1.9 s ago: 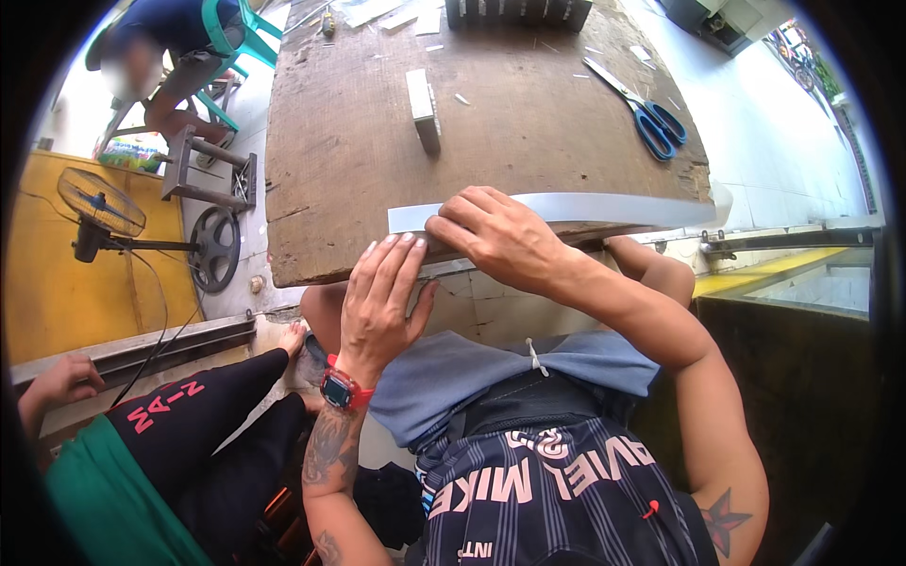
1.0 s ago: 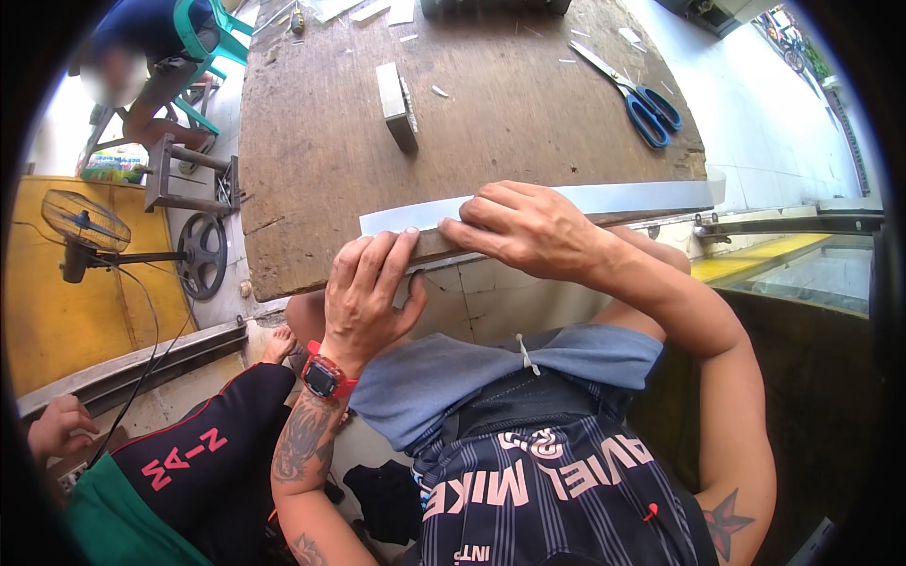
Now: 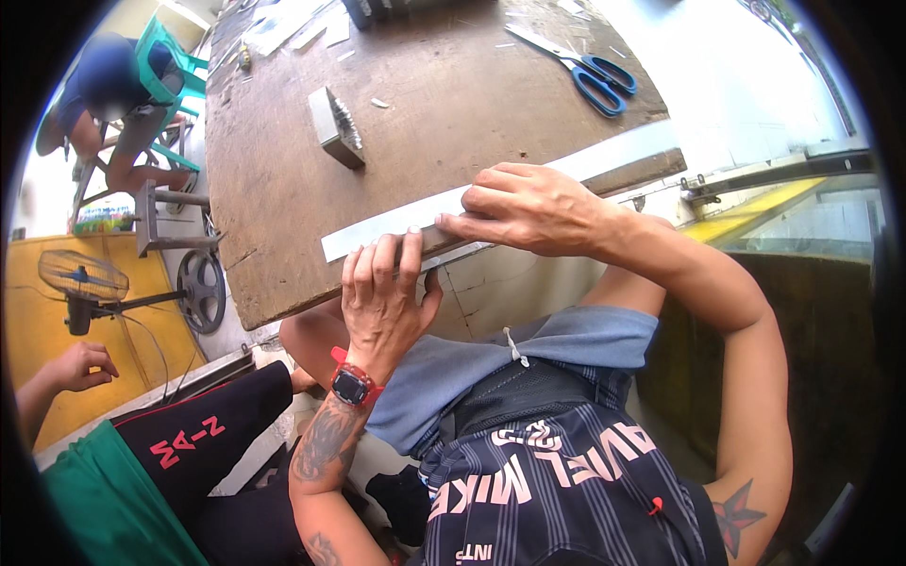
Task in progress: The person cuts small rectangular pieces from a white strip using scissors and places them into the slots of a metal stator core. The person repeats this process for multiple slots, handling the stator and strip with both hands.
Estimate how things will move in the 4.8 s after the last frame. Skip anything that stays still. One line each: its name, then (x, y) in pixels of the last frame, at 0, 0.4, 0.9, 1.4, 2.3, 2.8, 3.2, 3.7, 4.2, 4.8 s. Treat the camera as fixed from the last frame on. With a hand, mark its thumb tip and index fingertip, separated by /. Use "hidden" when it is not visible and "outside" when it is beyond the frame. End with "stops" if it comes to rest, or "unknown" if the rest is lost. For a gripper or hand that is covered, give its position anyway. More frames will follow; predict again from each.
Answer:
long white strip: (456, 202) (452, 199) (404, 221) (434, 209) (461, 196) (420, 212) (425, 210) (434, 206) (434, 205) (375, 231)
left hand: (430, 274)/(422, 229) (425, 275)/(408, 232) (400, 283)/(381, 240) (410, 282)/(403, 234) (436, 268)/(441, 217) (374, 292)/(382, 243) (398, 280)/(397, 232) (422, 277)/(435, 221) (437, 264)/(451, 210) (386, 287)/(397, 236)
right hand: (480, 225)/(448, 217) (481, 221)/(438, 212) (441, 241)/(407, 233) (463, 233)/(434, 223) (509, 214)/(477, 206) (453, 232)/(421, 226) (466, 227)/(433, 222) (489, 216)/(460, 208) (522, 207)/(487, 200) (463, 229)/(432, 222)

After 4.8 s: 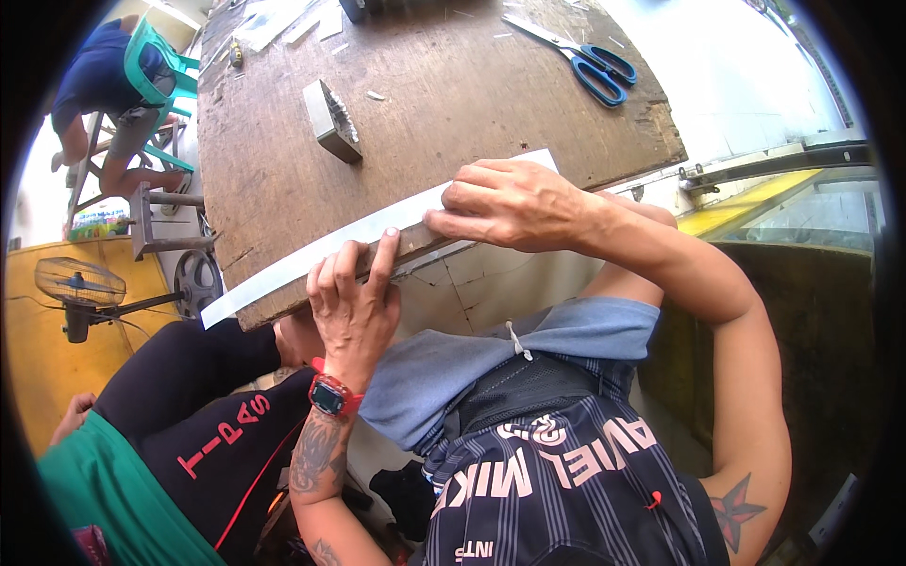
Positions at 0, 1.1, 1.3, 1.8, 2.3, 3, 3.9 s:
long white strip: (374, 226) (329, 246) (325, 248) (328, 245) (338, 239) (333, 275) (509, 216)
blue-handled scissors: (578, 57) (578, 57) (578, 57) (578, 57) (578, 57) (555, 47) (477, 331)
left hand: (385, 282)/(396, 231) (375, 292)/(377, 243) (381, 288)/(390, 235) (412, 269)/(414, 215) (423, 269)/(444, 217) (299, 311)/(295, 278) (416, 317)/(408, 295)
right hand: (463, 222)/(432, 216) (445, 232)/(408, 227) (450, 231)/(415, 224) (471, 220)/(438, 212) (496, 215)/(474, 206) (546, 51)/(560, 21) (472, 297)/(439, 257)

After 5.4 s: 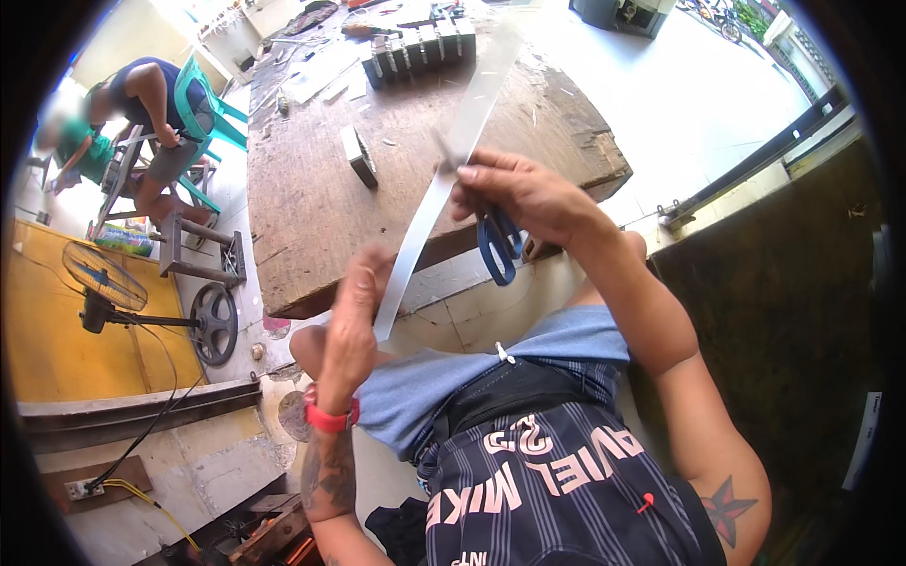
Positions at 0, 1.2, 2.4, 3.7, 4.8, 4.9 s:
long white strip: (440, 191) (419, 247) (403, 215) (396, 231) (395, 231) (387, 217)
blue-handled scissors: (481, 212) (519, 217) (455, 261) (529, 150) (525, 125) (525, 125)
left hand: (357, 263)/(379, 246) (308, 418)/(310, 413) (396, 270)/(381, 254) (396, 237)/(390, 250) (363, 173)/(353, 189) (341, 171)/(341, 188)
right hand: (464, 166)/(441, 168) (501, 179)/(484, 176) (415, 249)/(398, 255) (562, 171)/(556, 148) (395, 235)/(402, 215) (391, 225)/(400, 210)

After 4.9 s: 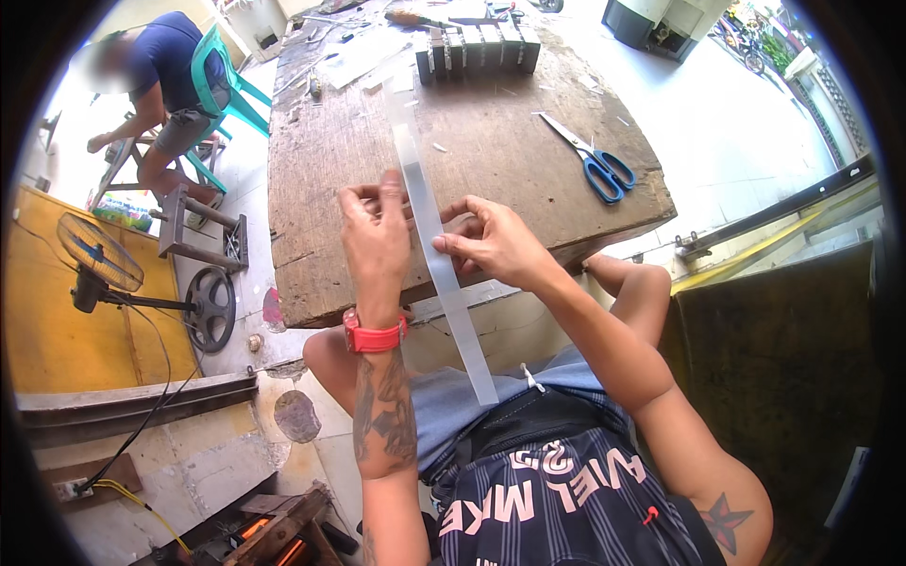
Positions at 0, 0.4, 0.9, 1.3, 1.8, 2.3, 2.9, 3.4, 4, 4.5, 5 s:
long white strip: (430, 231) (415, 245) (433, 240) (436, 274) (434, 278) (475, 246) (523, 218) (516, 235) (508, 228) (507, 228) (499, 236)
blue-handled scissors: (590, 156) (590, 156) (590, 156) (586, 151) (573, 135) (565, 122) stops
left hand: (386, 174)/(380, 191) (429, 265)/(422, 252) (446, 262)/(438, 236) (450, 304)/(439, 278) (443, 304)/(418, 269) (470, 296)/(464, 244) (397, 316)/(378, 281) (380, 312)/(387, 287) (362, 316)/(374, 285) (363, 317)/(373, 287) (387, 329)/(386, 295)
right hand: (436, 241)/(443, 224) (466, 261)/(459, 248) (605, 194)/(606, 173) (610, 201)/(608, 181) (600, 164)/(599, 150) (673, 181)/(678, 170) (541, 249)/(547, 223) (438, 286)/(420, 279) (438, 284)/(402, 277) (437, 286)/(397, 277) (416, 283)/(391, 272)

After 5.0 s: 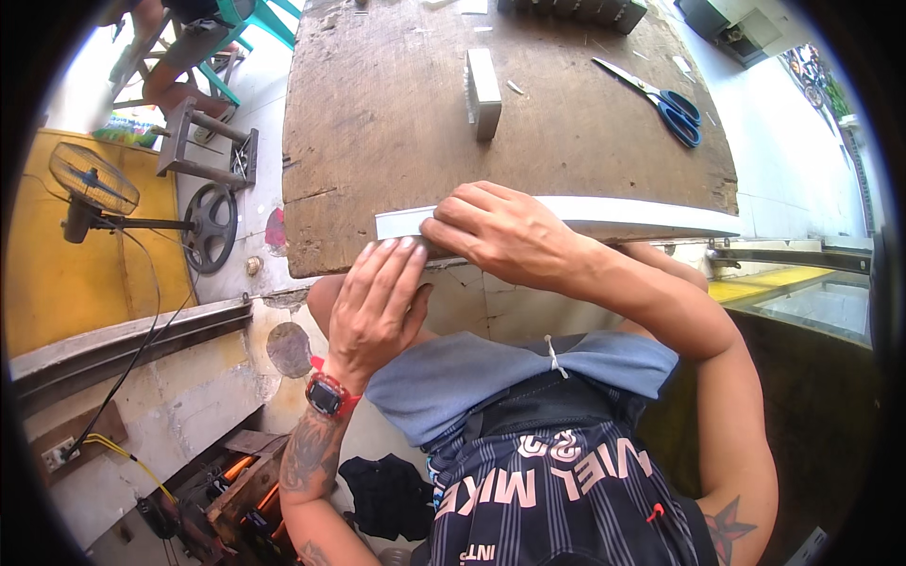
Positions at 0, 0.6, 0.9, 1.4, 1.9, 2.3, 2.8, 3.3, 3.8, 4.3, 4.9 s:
long white strip: (566, 208) (596, 205) (606, 204) (621, 203) (527, 207) (540, 204) (484, 208) (524, 203) (538, 202) (497, 209) (509, 210)
left hand: (413, 288)/(420, 251) (417, 275)/(432, 234) (443, 277)/(444, 229) (456, 270)/(462, 227) (479, 269)/(494, 220) (480, 265)/(485, 221) (454, 274)/(465, 222) (460, 266)/(484, 220) (489, 262)/(508, 213) (425, 273)/(462, 231) (467, 272)/(491, 225)
right hand: (459, 242)/(431, 225) (502, 241)/(471, 228) (514, 240)/(482, 226) (535, 237)/(514, 219) (555, 234)/(534, 221) (561, 227)/(532, 210) (521, 232)/(495, 219) (546, 228)/(526, 215) (573, 234)/(556, 218) (529, 237)/(508, 222) (553, 234)/(532, 219)

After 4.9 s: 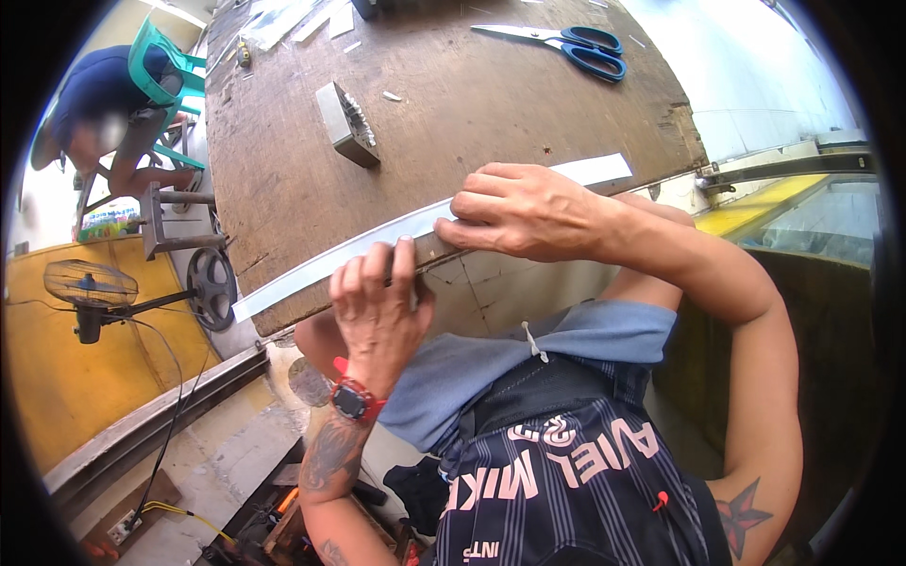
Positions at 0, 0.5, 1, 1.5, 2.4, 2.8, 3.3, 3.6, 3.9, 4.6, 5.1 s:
long white strip: (429, 219) (443, 211) (375, 241) (371, 242) (383, 243) (394, 231) (387, 231) (385, 259) (406, 239) (468, 144) (550, 245)
blue-handled scissors: (561, 44) (561, 44) (561, 44) (561, 44) (561, 44) (561, 44) (561, 44) (546, 40) (580, 68) (508, 321) (488, 339)
left hand: (416, 286)/(415, 240) (430, 272)/(440, 231) (384, 292)/(370, 258) (407, 285)/(401, 249) (441, 278)/(446, 229) (468, 270)/(484, 212) (424, 273)/(421, 222) (319, 323)/(316, 296) (428, 304)/(405, 281) (398, 282)/(399, 267) (416, 322)/(414, 313)
right hand: (478, 231)/(445, 225) (513, 223)/(482, 214) (437, 253)/(413, 242) (481, 232)/(451, 223) (512, 228)/(479, 218) (536, 217)/(519, 205) (557, 204)/(524, 199) (543, 67)/(534, 28) (555, 53)/(561, 38) (489, 295)/(452, 238) (463, 310)/(434, 291)

